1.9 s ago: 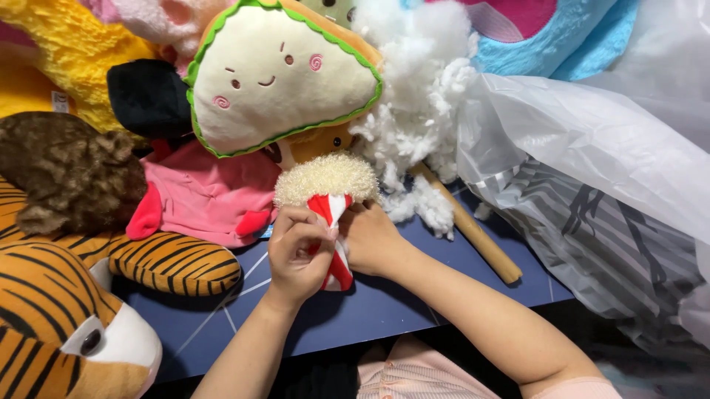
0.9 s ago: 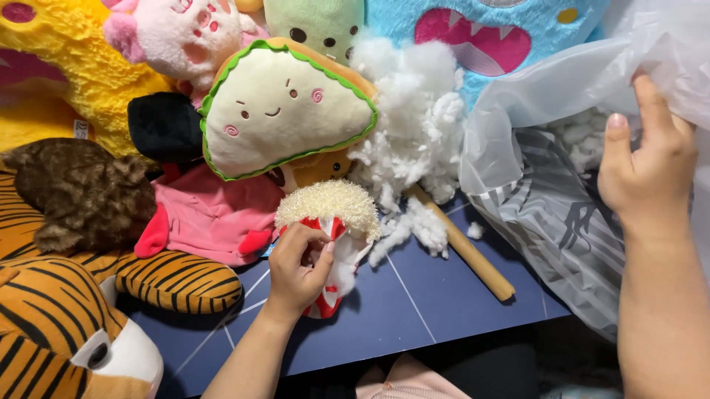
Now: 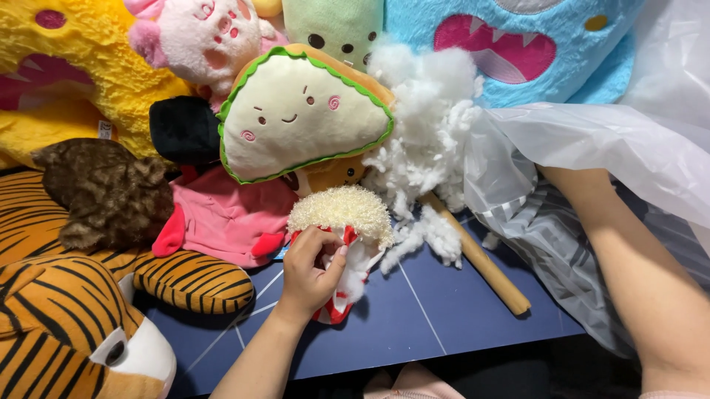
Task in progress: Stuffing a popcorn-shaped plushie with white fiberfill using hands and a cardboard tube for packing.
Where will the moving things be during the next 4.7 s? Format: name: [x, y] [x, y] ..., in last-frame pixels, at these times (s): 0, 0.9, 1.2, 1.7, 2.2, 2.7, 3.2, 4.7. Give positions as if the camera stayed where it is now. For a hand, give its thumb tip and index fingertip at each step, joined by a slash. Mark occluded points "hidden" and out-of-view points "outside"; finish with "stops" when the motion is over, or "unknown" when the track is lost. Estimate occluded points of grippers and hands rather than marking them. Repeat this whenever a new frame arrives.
translucent plastic bag with zebra print: [588, 199] [586, 206] [588, 212] [595, 214] [596, 219] [597, 219] [594, 220] [578, 227]
left hand: [344, 246]/[342, 247] [344, 244]/[342, 246] [345, 243]/[343, 244] [345, 244]/[343, 247] [346, 244]/[343, 248] [348, 245]/[345, 249] [347, 245]/[345, 248] [330, 270]/[327, 244]
right hand: [532, 140]/[543, 130] [545, 148]/[554, 130] [539, 155]/[550, 133] [546, 167]/[562, 153] [548, 183]/[567, 174] [551, 182]/[561, 161] [537, 184]/[544, 193] [496, 300]/[493, 259]

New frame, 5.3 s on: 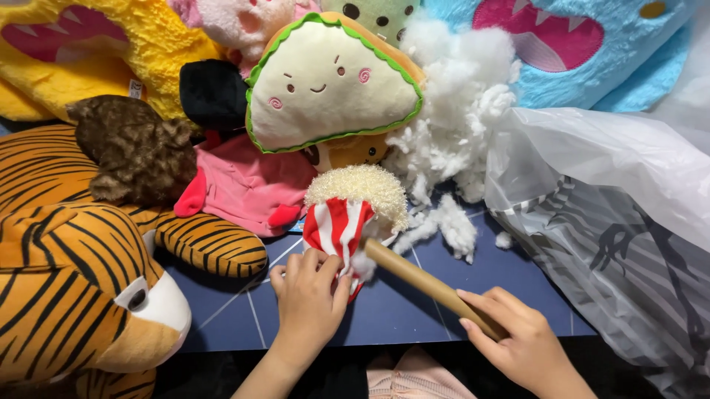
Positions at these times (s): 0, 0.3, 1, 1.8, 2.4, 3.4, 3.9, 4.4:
red-and-white striped popcorn plushie: [348, 225] [362, 230] [361, 230] [357, 245] [363, 241] [356, 238] [363, 238] [367, 235]
brown cardboard tube: [433, 288] [416, 283] [427, 294] [461, 285] [412, 262] [441, 272] [430, 273] [467, 263]
left hand: [347, 275]/[339, 272] [379, 304]/[368, 304] [363, 297]/[358, 305] [340, 214]/[334, 188] [352, 216]/[364, 204] [358, 224]/[370, 203] [354, 219]/[339, 183] [345, 216]/[331, 172]
right hand: [467, 324]/[460, 294] [419, 296]/[414, 270] [439, 312]/[433, 286] [499, 321]/[484, 287] [412, 272]/[409, 247] [455, 289]/[446, 262] [431, 285]/[424, 259] [478, 282]/[473, 258]

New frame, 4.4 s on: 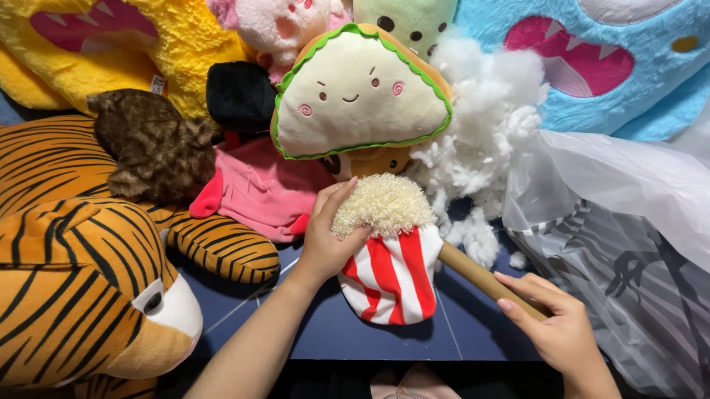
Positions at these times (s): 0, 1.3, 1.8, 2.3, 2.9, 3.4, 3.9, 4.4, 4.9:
red-and-white striped popcorn plushie: [387, 248] [390, 251] [384, 253] [382, 258] [380, 259] [382, 254] [381, 253] [381, 251] [368, 246]
brown cardboard tube: [488, 283] [502, 290] [457, 295] [471, 288] [469, 300] [498, 300] [505, 279] stops
small clump of white fiberfill: [472, 235] [472, 235] [472, 235] [472, 235] [472, 235] [472, 235] [463, 229] [483, 246] [461, 269]
left hand: [365, 228]/[355, 182] [365, 252]/[379, 207] [366, 248]/[376, 217] [349, 214]/[366, 197] [360, 217]/[370, 215] [366, 225]/[361, 208] [365, 221]/[357, 207] [362, 218]/[356, 197] [417, 277]/[389, 267]
right hand: [498, 302]/[493, 277] [501, 305]/[493, 278] [443, 291]/[436, 266] [464, 293]/[454, 271] [433, 301]/[425, 274] [502, 330]/[488, 298] [448, 249]/[462, 214] [503, 252]/[483, 234] [451, 274]/[457, 257]

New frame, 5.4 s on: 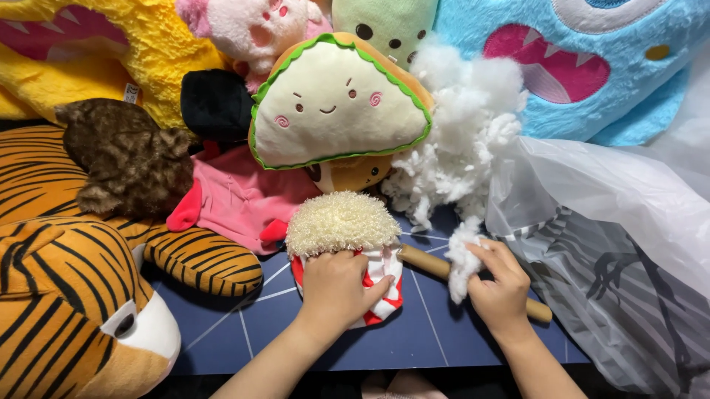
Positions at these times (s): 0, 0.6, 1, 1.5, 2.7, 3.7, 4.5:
brown cardboard tube: [468, 282] [468, 282] [468, 282] [467, 278] [498, 272] stops
small clump of white fiberfill: [464, 257] [447, 275] [419, 331] [417, 309] [405, 245] [387, 241] hidden
left hand: [385, 276]/[359, 280] [370, 276]/[357, 286] [373, 278]/[368, 273] [368, 277]/[372, 278] [392, 281]/[366, 278] [352, 220]/[350, 210] [349, 207]/[340, 208]
right hand: [477, 265]/[465, 247] [437, 275]/[445, 259] [424, 330]/[412, 315] [473, 315]/[458, 296] [421, 252]/[403, 229] [391, 248]/[379, 240] [368, 274]/[374, 261]

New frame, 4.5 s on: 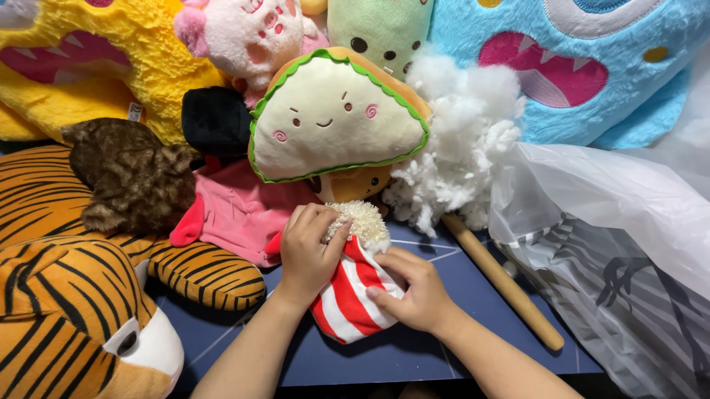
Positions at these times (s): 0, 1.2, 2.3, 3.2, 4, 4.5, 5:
large fluffy wad of white fiberfill: hidden hidden hidden hidden [605, 48] [428, 238] [372, 269]
left hand: [349, 220]/[340, 220] [351, 229]/[344, 210] [348, 231]/[349, 220] [340, 221]/[334, 219] [337, 218]/[332, 218] [306, 211]/[314, 211] [344, 227]/[341, 229]
right hand: [369, 287]/[376, 273] [387, 274]/[382, 270] [367, 317]/[357, 282] [534, 95]/[521, 71] [625, 47]/[674, 15] [443, 243]/[454, 240] [365, 286]/[375, 290]

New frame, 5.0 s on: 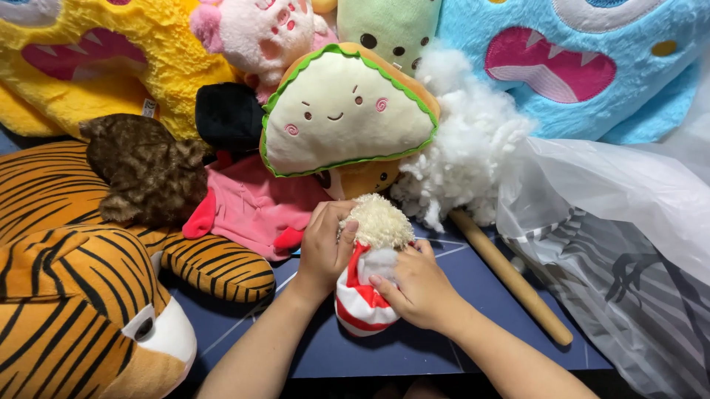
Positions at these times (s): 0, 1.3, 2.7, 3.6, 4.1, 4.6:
red-and-white striped popcorn plushie: [371, 264] [375, 271] [386, 274] [397, 275] [397, 280] [372, 250]
brown cardboard tube: [511, 278] [511, 278] [483, 346] [458, 336] [425, 360] [405, 327]
left hand: [354, 220]/[350, 222] [352, 230]/[358, 197] [380, 316]/[342, 263] [379, 314]/[345, 263] [374, 307]/[343, 260] [365, 312]/[347, 263]
right hand: [373, 279]/[384, 285] [493, 309]/[487, 283] [513, 352]/[487, 321] [469, 341]/[457, 311] [435, 361]/[421, 333] [405, 318]/[399, 289]

